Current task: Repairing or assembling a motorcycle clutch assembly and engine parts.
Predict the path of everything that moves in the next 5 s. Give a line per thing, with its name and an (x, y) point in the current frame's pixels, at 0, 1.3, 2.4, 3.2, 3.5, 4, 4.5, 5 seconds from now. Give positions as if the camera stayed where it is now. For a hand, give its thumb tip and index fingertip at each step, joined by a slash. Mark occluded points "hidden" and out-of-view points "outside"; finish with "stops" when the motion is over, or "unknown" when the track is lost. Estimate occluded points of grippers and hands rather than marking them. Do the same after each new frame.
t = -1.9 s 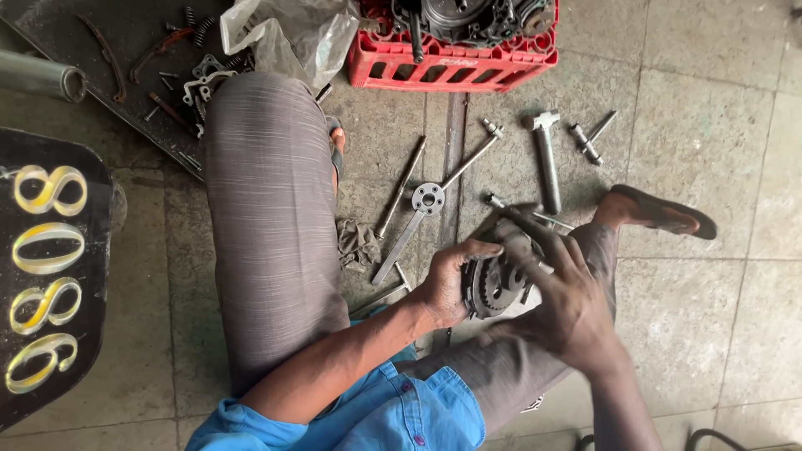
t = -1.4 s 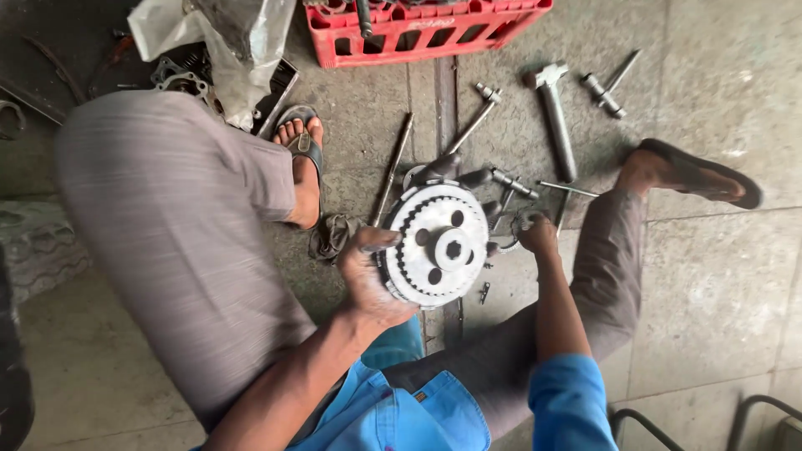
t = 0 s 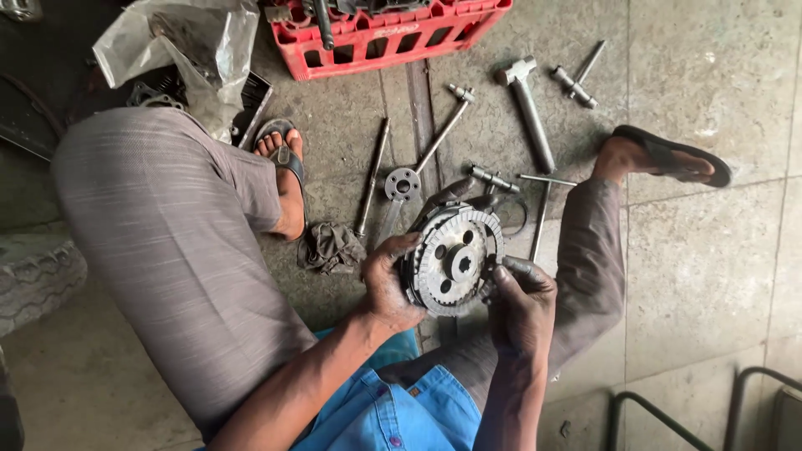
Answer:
round clutch hub with stacked plates: (454, 261) (428, 236) (447, 253) (438, 224) (449, 214) (439, 201) (444, 217) (462, 220)
clutch friction plate ring: (460, 259) (427, 235) hidden hidden hidden hidden hidden hidden
clutch friction plate ring: (509, 215) (513, 213) (453, 250) (437, 223) (448, 214) (438, 200) (448, 187) hidden
left hand: (408, 235)/(448, 227) (377, 230)/(421, 210) (395, 232)/(448, 221) (385, 221)/(440, 195) (397, 215)/(445, 188) (390, 201)/(432, 175) (418, 216)/(468, 199) (440, 219)/(473, 192)
right hand: (500, 269)/(498, 259) (495, 219)/(503, 219) (492, 238)/(498, 223) (501, 216)/(499, 206) (491, 222)/(486, 218) (492, 216)/(496, 213) (495, 263)/(505, 266) (485, 284)/(508, 279)

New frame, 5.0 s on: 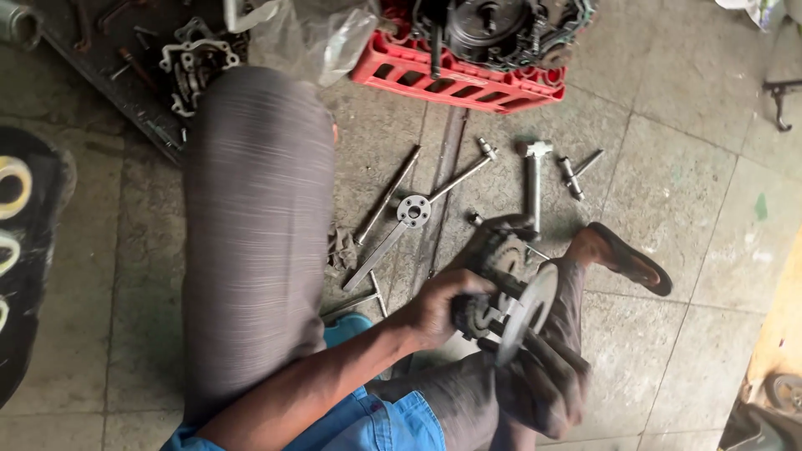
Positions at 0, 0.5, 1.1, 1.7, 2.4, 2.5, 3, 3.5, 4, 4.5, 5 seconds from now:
round clutch hub with stacked plates: (494, 288) (502, 295) (507, 302) (501, 301) (471, 284) (502, 281) (520, 285) (520, 314) (502, 330) (507, 359) (501, 361)
round metal clutch pressure plate: (528, 313) (531, 323) (536, 324) (520, 308) (506, 285) (521, 277) (518, 303) (516, 331) hidden hidden hidden
left hand: (478, 283)/(506, 265) (488, 296)/(514, 291) (499, 303)/(529, 270) (511, 281)/(545, 244) (468, 231)/(511, 236) (477, 238)/(506, 231) (500, 286)/(502, 245) (493, 321)/(511, 285) (466, 320)/(470, 297) (475, 340)/(485, 325) (474, 340)/(481, 332)
right hand: (509, 355)/(528, 356) (487, 357)/(526, 347) (492, 364)/(540, 317) (492, 356)/(533, 307) (511, 312)/(523, 302) (523, 312)/(550, 298) (542, 305)/(558, 277) (537, 333)/(574, 312) (539, 380)/(580, 347) (553, 421)/(566, 353) (542, 410)/(546, 387)

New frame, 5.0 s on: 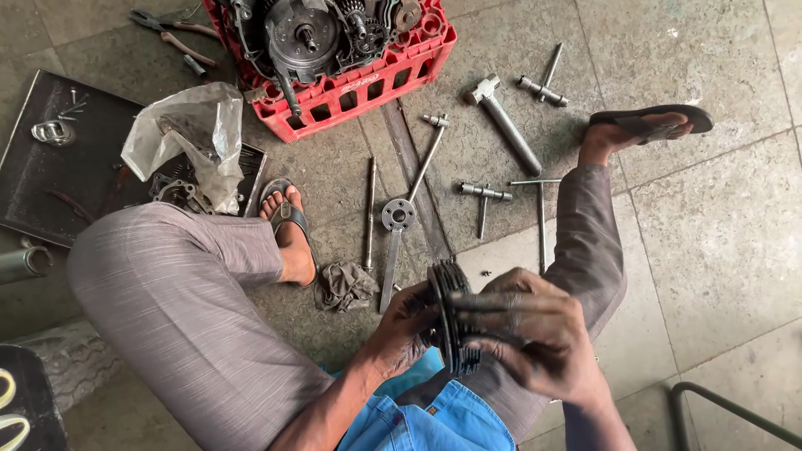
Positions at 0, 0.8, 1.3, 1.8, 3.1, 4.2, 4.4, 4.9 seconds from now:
round clutch hub with stacked plates: (452, 317) (458, 325) (450, 306) (444, 318) (442, 310) (437, 297) stops
left hand: (442, 308)/(454, 296) (445, 305)/(460, 288) (440, 297)/(454, 278) (443, 295)/(458, 276) (446, 341)/(459, 267) (432, 297)/(444, 259) (435, 296)/(444, 258) (442, 315)/(448, 262)
right hand: (470, 349)/(468, 326) (462, 380)/(452, 296) (453, 368)/(460, 293) (452, 366)/(457, 308) (455, 341)/(459, 318) (450, 349)/(460, 314) (449, 348)/(455, 323) (456, 364)/(467, 332)

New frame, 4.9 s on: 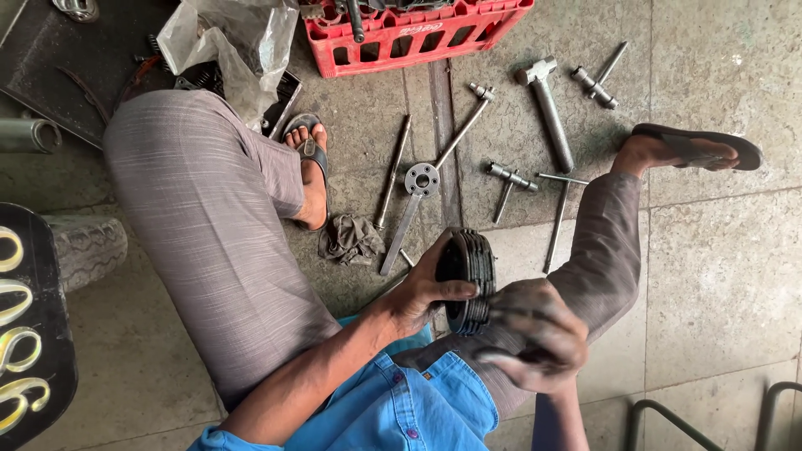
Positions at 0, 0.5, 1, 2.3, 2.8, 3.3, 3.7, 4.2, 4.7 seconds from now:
round clutch hub with stacked plates: (467, 279) (469, 278) (450, 250) (441, 251) (446, 246) (445, 246) (438, 243) (444, 241) (459, 245)
left hand: (471, 294)/(478, 242) (478, 299)/(472, 236) (431, 224)/(430, 217) (436, 244)/(406, 214) (435, 240)/(425, 226) (437, 239)/(425, 226) (445, 241)/(410, 222) (447, 262)/(407, 226) (452, 263)/(437, 222)
right hand: (477, 345)/(497, 316) (481, 316)/(508, 271) (475, 269)/(476, 253) (454, 249)/(462, 236) (482, 256)/(497, 231) (462, 261)/(467, 241) (465, 245)/(460, 235) (461, 240)/(457, 234) (493, 251)/(491, 241)

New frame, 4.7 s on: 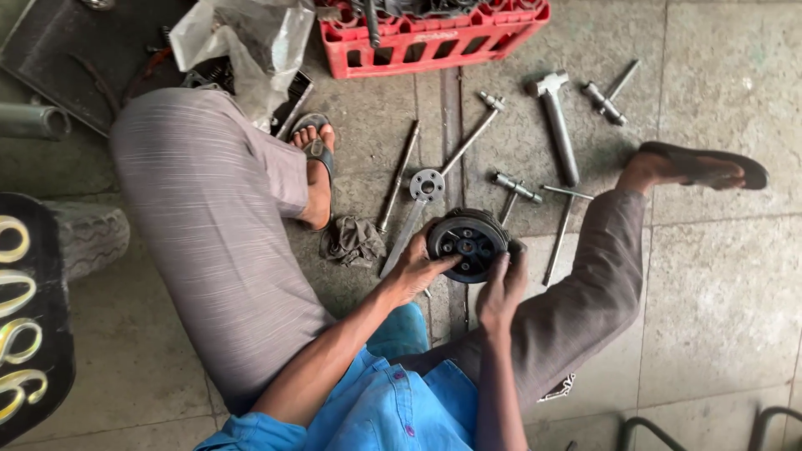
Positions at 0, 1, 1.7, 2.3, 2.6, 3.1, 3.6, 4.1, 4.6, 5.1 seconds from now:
round clutch hub with stacked plates: (467, 246) (471, 247) (472, 242) (464, 221) (458, 188) (472, 182) (463, 186) (453, 144) (450, 56) (446, 41)
left hand: (459, 263)/(446, 222) (456, 236)/(453, 238) (454, 238)/(452, 231) (448, 223)/(441, 212) (439, 198)/(433, 177) (447, 197)/(438, 170) (442, 200)/(434, 180) (438, 171)/(419, 151) (430, 97)/(410, 59) (419, 68)/(399, 26)
right hand: (501, 253)/(499, 243) (510, 242)/(499, 236) (488, 253)/(497, 240) (492, 232)/(488, 210) (487, 189)/(485, 178) (479, 209)/(490, 197) (475, 209)/(475, 204) (458, 165)/(465, 150) (458, 65)/(463, 63) (458, 57)/(465, 59)

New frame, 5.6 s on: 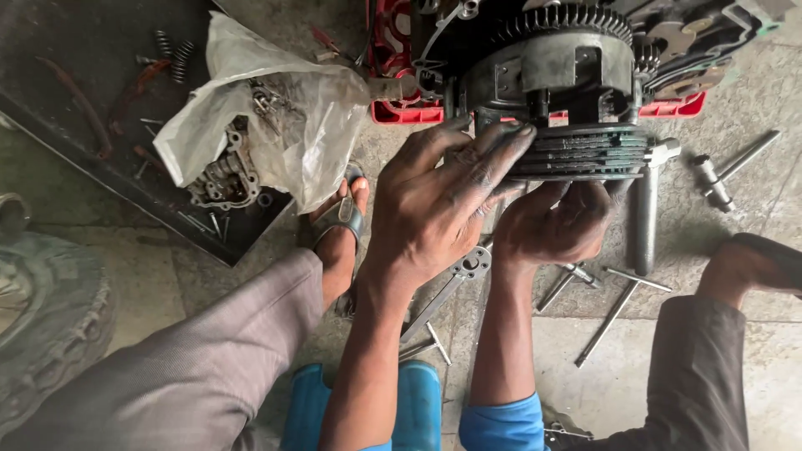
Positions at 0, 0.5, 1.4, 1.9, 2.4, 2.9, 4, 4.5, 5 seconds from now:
round clutch hub with stacked plates: (574, 152) (580, 138) (578, 158) (556, 157) (563, 137) (537, 115) (570, 118) (537, 119) (544, 120)
round metal clutch pressure plate: (576, 130) (582, 112) hidden hidden hidden hidden hidden hidden hidden
left hand: (504, 184)/(517, 132) (513, 173)/(514, 123) (505, 156)/(523, 144) (489, 159)/(500, 152) (485, 154)/(486, 141) (480, 148)/(459, 132) (496, 158)/(483, 108) (506, 159)/(477, 112) (515, 138)/(493, 93)
right hand: (567, 168)/(577, 171) (572, 166)/(595, 159) (587, 164)/(609, 156) (582, 155)/(605, 146) (585, 144)/(607, 139) (572, 119)/(598, 121) (574, 133)/(612, 135) (560, 118)/(585, 114) (571, 116)/(598, 104)

